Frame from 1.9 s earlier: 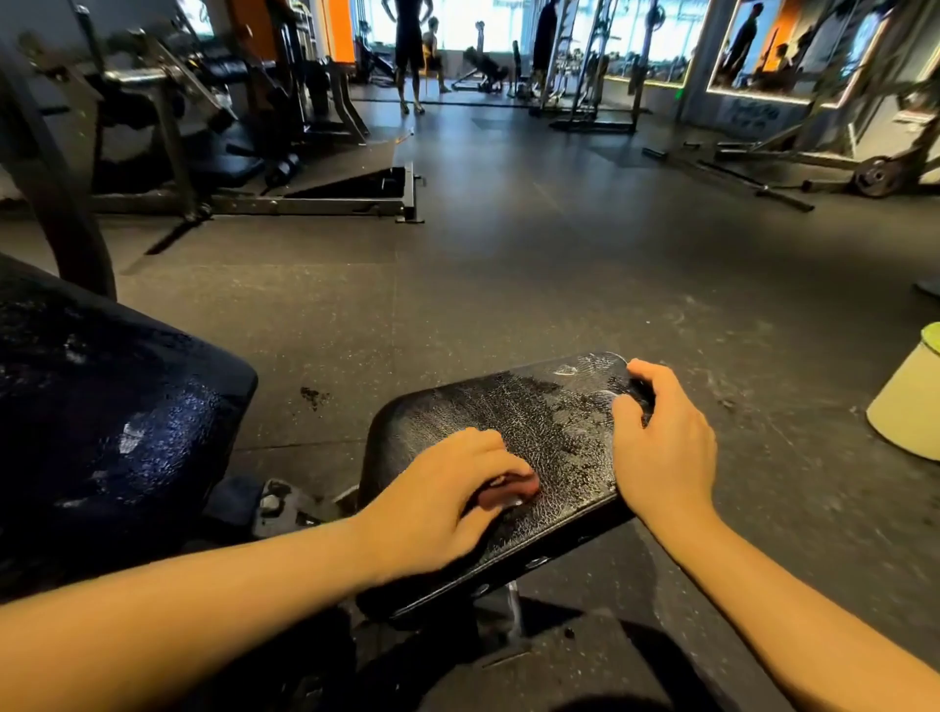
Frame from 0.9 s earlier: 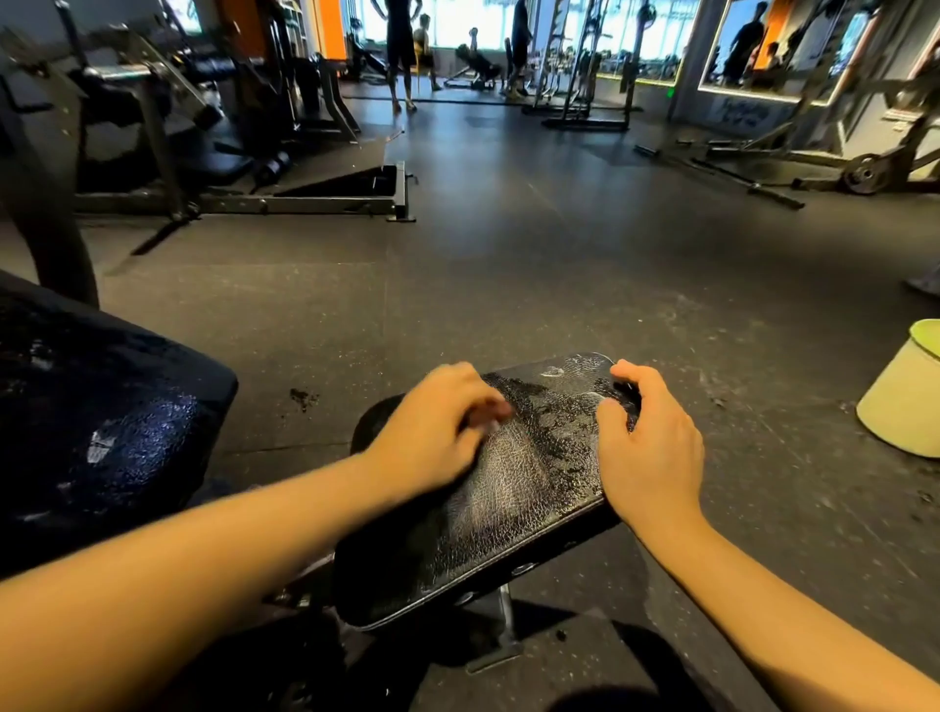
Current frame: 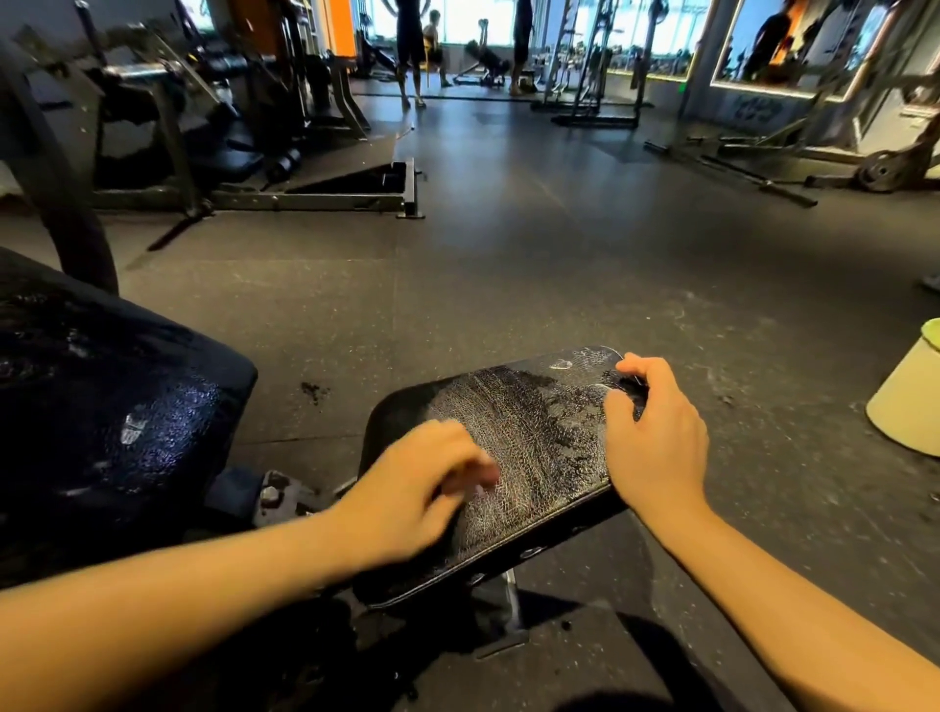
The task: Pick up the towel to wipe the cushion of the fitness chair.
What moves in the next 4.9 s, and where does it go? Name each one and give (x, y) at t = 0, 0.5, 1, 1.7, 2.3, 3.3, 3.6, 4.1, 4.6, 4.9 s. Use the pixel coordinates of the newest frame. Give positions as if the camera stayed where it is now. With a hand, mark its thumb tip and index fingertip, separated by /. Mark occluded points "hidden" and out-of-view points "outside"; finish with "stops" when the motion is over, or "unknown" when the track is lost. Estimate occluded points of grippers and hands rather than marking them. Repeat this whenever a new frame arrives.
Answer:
reddish-brown towel: (474, 474) (424, 438) (405, 444) (405, 544) (399, 416) (412, 561) (410, 424) (425, 420) (444, 395) (503, 422)
left hand: (463, 483)/(483, 471) (425, 439)/(430, 433) (401, 455)/(409, 444) (406, 548)/(413, 530) (401, 397)/(379, 404) (383, 571)/(411, 548) (385, 423)/(407, 406) (421, 433)/(433, 420) (451, 399)/(462, 383) (501, 437)/(518, 413)

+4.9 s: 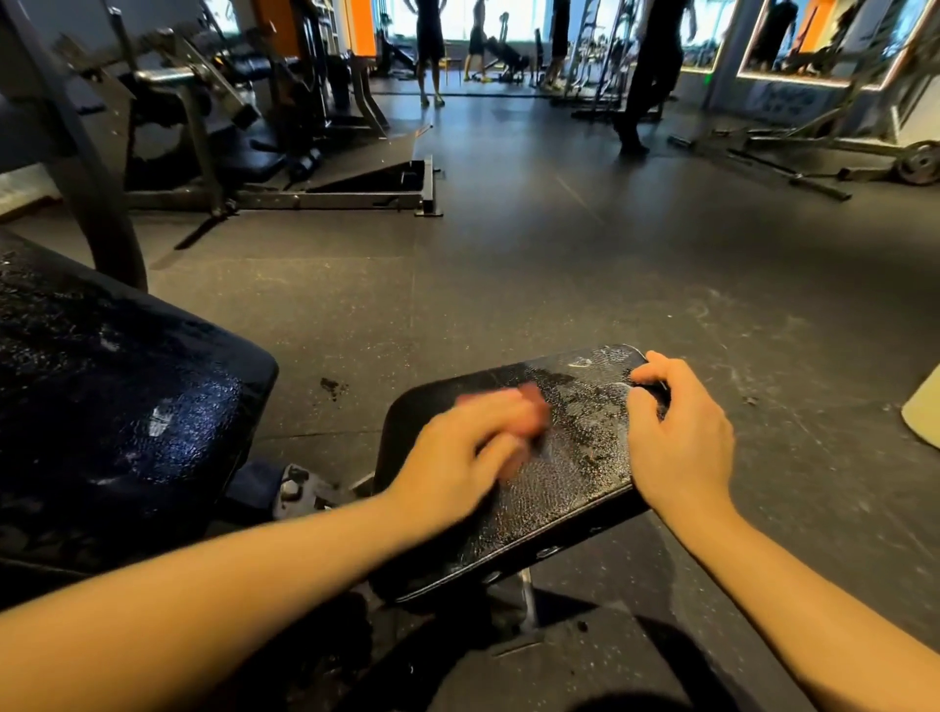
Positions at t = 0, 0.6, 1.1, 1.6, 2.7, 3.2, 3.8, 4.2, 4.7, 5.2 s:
reddish-brown towel: (520, 420) (526, 361) (499, 418) (531, 443) (529, 369) (548, 348) (642, 394) (621, 356) (646, 393) (633, 384)
left hand: (518, 435)/(535, 410) (532, 363)/(540, 343) (502, 416)/(513, 408) (530, 401)/(512, 390) (535, 380)/(532, 378) (542, 351)/(540, 339) (628, 395)/(648, 398) (622, 363)/(626, 357) (638, 399)/(656, 408) (638, 390)/(642, 385)
right hand: (639, 391)/(630, 378) (639, 392)/(628, 378) (638, 392)/(630, 381) (638, 393)/(633, 380) (654, 435)/(663, 367) (642, 479)/(655, 368) (642, 484)/(661, 371) (647, 481)/(669, 361) stops

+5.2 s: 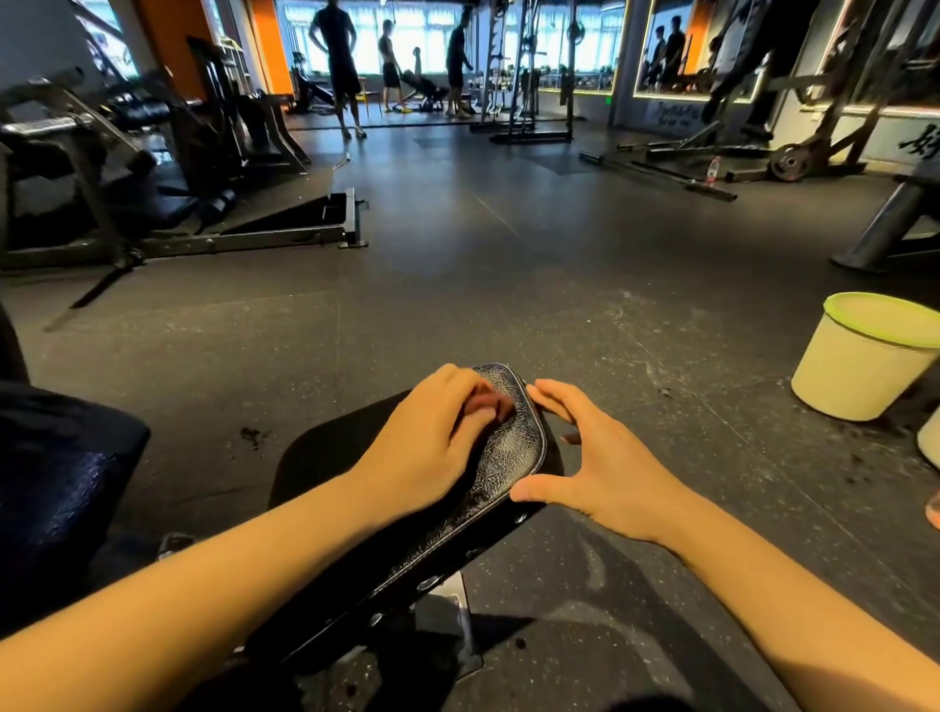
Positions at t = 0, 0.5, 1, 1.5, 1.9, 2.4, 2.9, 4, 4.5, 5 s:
reddish-brown towel: (491, 404) (499, 391) (490, 436) (483, 490) (487, 439) (478, 446) (442, 421) (475, 376) (504, 417) (466, 363)
left hand: (494, 409)/(500, 403) (498, 400)/(507, 383) (490, 441)/(509, 422) (485, 501)/(514, 468) (488, 445)/(506, 423) (482, 450)/(507, 429) (446, 423)/(458, 411) (478, 377)/(486, 370) (503, 425)/(524, 408) (475, 363)/(477, 358)

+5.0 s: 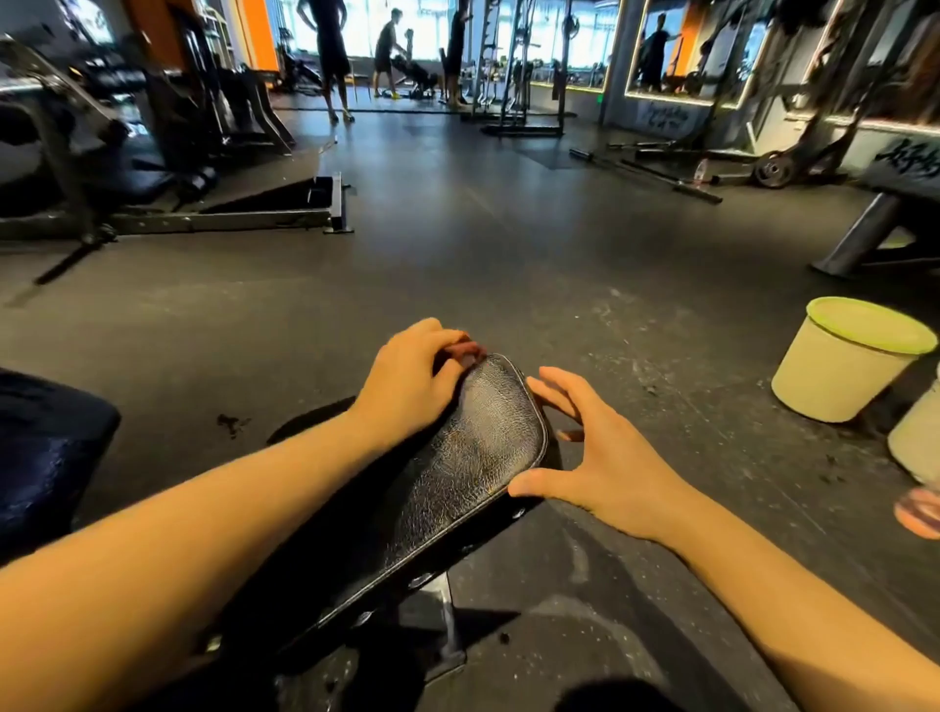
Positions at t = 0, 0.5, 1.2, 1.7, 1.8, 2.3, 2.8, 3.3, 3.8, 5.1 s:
reddish-brown towel: (464, 352) (489, 345) (490, 409) (456, 393) (442, 367) (436, 384) (449, 460) (492, 405) (486, 347) (461, 372)
left hand: (474, 352)/(475, 348) (499, 344)/(495, 347) (497, 408)/(499, 411) (461, 398)/(463, 397) (447, 362)/(442, 371) (449, 388)/(452, 386) (456, 466)/(478, 442) (493, 405)/(507, 398) (497, 351)/(496, 350) (473, 370)/(475, 358)
right hand: (506, 490)/(533, 366) (506, 491)/(534, 361) (506, 488)/(534, 363) (509, 491)/(538, 391) (508, 491)/(536, 401) stops

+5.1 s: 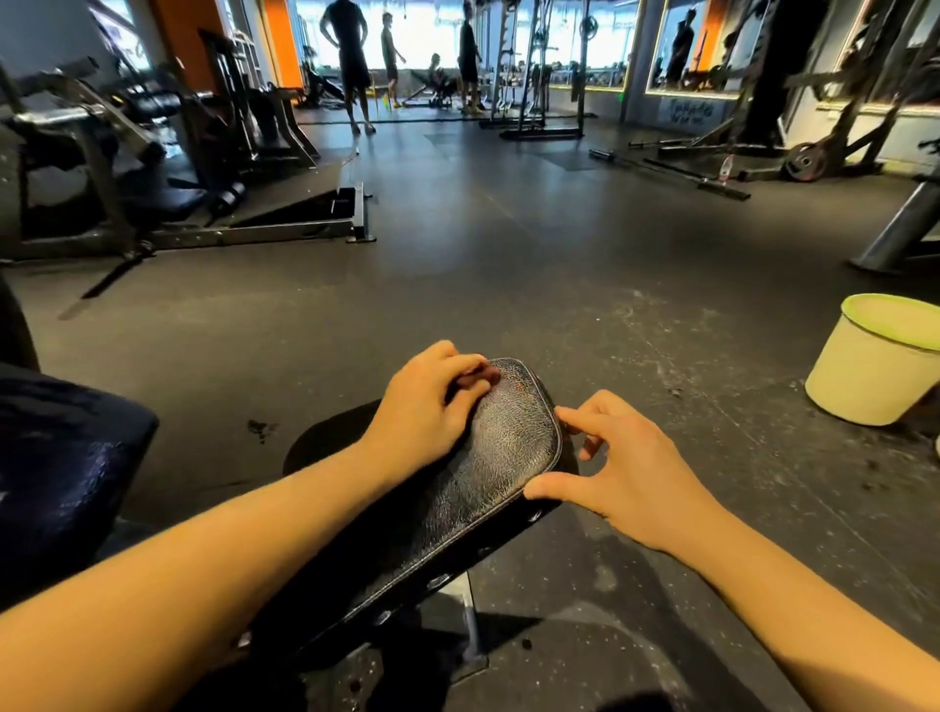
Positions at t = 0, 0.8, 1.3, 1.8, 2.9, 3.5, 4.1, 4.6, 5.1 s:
reddish-brown towel: (476, 377) (429, 374) (455, 388) (489, 451) (408, 381) (434, 393) (507, 422) (473, 360) (514, 356)
left hand: (488, 375)/(491, 363) (441, 370)/(441, 362) (470, 393)/(471, 387) (493, 458)/(500, 433) (424, 403)/(400, 361) (415, 404)/(420, 388) (493, 443)/(493, 417) (469, 373)/(466, 360) (515, 376)/(510, 367)

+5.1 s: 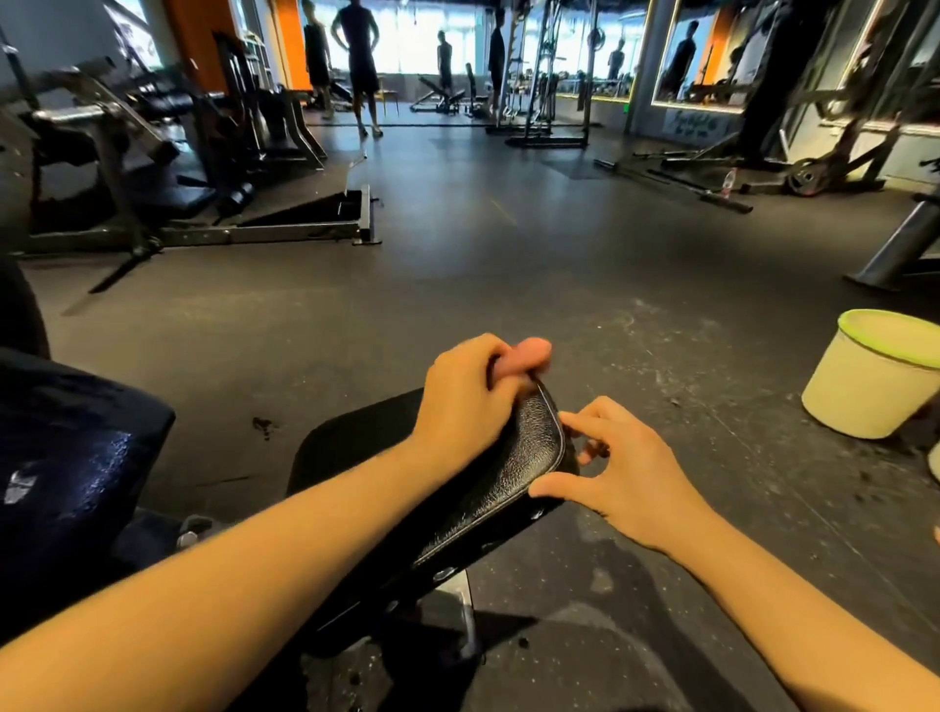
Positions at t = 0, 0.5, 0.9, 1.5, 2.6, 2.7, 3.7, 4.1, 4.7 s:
reddish-brown towel: (520, 361) (489, 337) (506, 398) (566, 547) (527, 531) (564, 507) (425, 605) (461, 580) (354, 667)
left hand: (521, 381)/(516, 372) (486, 343)/(478, 343) (508, 394)/(504, 385) (461, 510)/(449, 496) (436, 538)/(433, 471) (437, 541)/(435, 473) (414, 555)/(430, 480) stops
right hand: (533, 487)/(547, 407) (542, 446)/(559, 402) (520, 377)/(521, 362) (606, 496)/(583, 484) (532, 528)/(528, 523) (583, 493)/(580, 488) (434, 583)/(435, 585) (463, 566)/(462, 565) (346, 652)/(345, 650)

